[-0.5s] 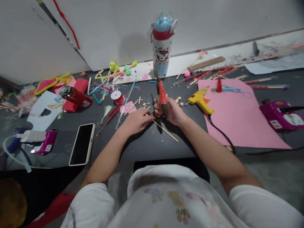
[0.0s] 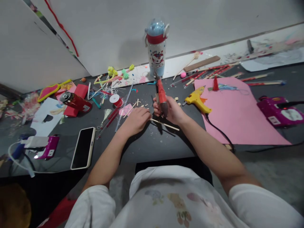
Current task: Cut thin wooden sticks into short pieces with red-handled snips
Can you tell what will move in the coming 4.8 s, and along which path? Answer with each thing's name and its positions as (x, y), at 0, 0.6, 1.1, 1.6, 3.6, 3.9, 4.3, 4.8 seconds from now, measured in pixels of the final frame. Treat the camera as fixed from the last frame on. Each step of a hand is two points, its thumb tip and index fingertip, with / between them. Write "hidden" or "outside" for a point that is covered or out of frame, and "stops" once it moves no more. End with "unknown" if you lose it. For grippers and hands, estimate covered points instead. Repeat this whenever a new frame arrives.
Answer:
red-handled snips: (161, 93) (169, 85) (163, 89) hidden (142, 116) (141, 115) stops
long thin wooden stick: (163, 124) (145, 105) (109, 97) (90, 110) (99, 108) (103, 106) (106, 104) (104, 108)
left hand: (149, 119)/(149, 118) (129, 110)/(132, 109) (121, 103)/(119, 98) (109, 102)/(105, 104) (118, 102)/(113, 103) (120, 101)/(116, 101) (139, 122)/(146, 106) (147, 121)/(148, 110)
right hand: (162, 95)/(156, 100) (168, 89)/(162, 95) (164, 94)/(158, 99) unknown

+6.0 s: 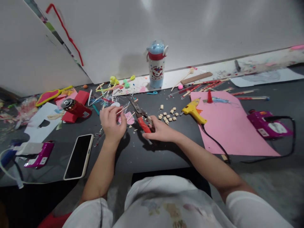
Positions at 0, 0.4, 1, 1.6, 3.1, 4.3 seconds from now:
long thin wooden stick: (116, 114) (113, 118) (110, 121) (113, 121) (115, 113) (111, 122)
left hand: (125, 115)/(124, 109) (126, 114)/(126, 110) (124, 115)/(124, 112) (125, 114)/(126, 110) (147, 125)/(148, 118) (124, 116)/(126, 112)
right hand: (143, 136)/(148, 124) (142, 139)/(147, 126) (143, 142)/(146, 127) (142, 140)/(147, 129) (142, 133)/(143, 121) (145, 143)/(145, 130)

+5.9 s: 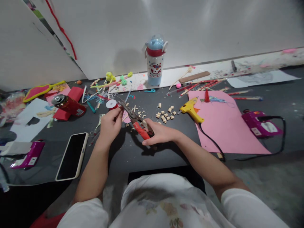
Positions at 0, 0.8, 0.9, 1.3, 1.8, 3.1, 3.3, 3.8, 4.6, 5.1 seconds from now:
red-handled snips: (137, 125) (141, 119) (141, 118) (141, 121) (140, 121) (137, 124) (136, 124) (137, 126) (142, 117) (141, 118)
long thin wooden stick: (107, 120) (110, 119) (112, 116) (111, 118) (109, 118) (106, 118) (106, 118) (104, 123) (108, 107) (105, 108)
left hand: (123, 112)/(125, 111) (123, 113)/(120, 106) (127, 115)/(125, 113) (146, 124)/(145, 116) (146, 125)/(145, 117) (121, 113)/(122, 111) (121, 113)/(122, 111) (120, 115)/(122, 115) (133, 118)/(131, 114) (146, 126)/(146, 116)

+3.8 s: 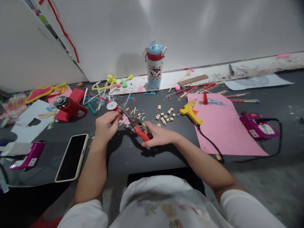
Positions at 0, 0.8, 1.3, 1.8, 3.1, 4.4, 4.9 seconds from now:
red-handled snips: (137, 127) (142, 119) (141, 120) (141, 120) (136, 128) (140, 120) (137, 121)
long thin wooden stick: (105, 124) (109, 109) (106, 110) (105, 111) (105, 123) (109, 111) (111, 111)
left hand: (120, 117)/(123, 116) (133, 120)/(131, 116) (146, 127)/(146, 118) (146, 127)/(147, 117) (120, 116)/(122, 114) (146, 130)/(147, 117) (145, 134)/(147, 117)
right hand: (142, 146)/(143, 132) (141, 133)/(144, 126) (140, 135)/(138, 124) (140, 135)/(139, 125) (141, 147)/(142, 131) (140, 138)/(139, 118) (139, 140)/(139, 117)

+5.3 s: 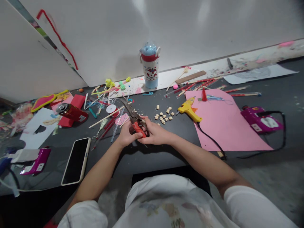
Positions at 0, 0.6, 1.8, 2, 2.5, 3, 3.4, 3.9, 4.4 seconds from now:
red-handled snips: (135, 123) (140, 118) (135, 127) (135, 127) (135, 126) (139, 119) (138, 121) (139, 122) (139, 119)
long thin wooden stick: (108, 116) (113, 110) (105, 125) (106, 125) (106, 124) (111, 112) (109, 114) (108, 115) (111, 111)
left hand: (143, 136)/(145, 119) (132, 121)/(131, 117) (118, 119)/(120, 114) (119, 118)/(121, 114) (120, 117)/(122, 113) (140, 127)/(142, 117) (141, 127)/(145, 117) (142, 129)/(145, 119) (136, 122)/(138, 114)
right hand: (138, 141)/(138, 119) (138, 135)/(142, 122) (139, 145)/(139, 129) (139, 146)/(140, 128) (138, 143)/(143, 130) (138, 134)/(141, 125) (138, 136)/(138, 130) (138, 137)/(136, 126) (137, 133)/(141, 125)

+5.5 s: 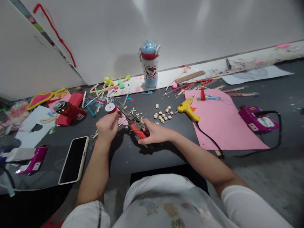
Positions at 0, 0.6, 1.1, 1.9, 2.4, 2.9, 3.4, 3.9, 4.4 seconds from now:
red-handled snips: (134, 125) (134, 125) (134, 125) (135, 124) (137, 119) (137, 121) (137, 119) (135, 122) (134, 124)
long thin wooden stick: (105, 124) (105, 124) (104, 124) (106, 122) (108, 109) (107, 112) (108, 111) (107, 119) (103, 123)
left hand: (118, 117)/(121, 113) (118, 117)/(121, 114) (118, 118)/(121, 117) (119, 115)/(119, 111) (140, 127)/(144, 116) (140, 127)/(143, 118) (139, 125)/(142, 117) (120, 116)/(120, 109) (117, 117)/(119, 113)
right hand: (139, 144)/(141, 129) (139, 143)/(143, 131) (139, 144)/(143, 131) (139, 140)/(143, 128) (136, 134)/(138, 124) (135, 136)/(135, 120) (136, 133)/(138, 124) (136, 139)/(142, 128) (138, 142)/(143, 129)

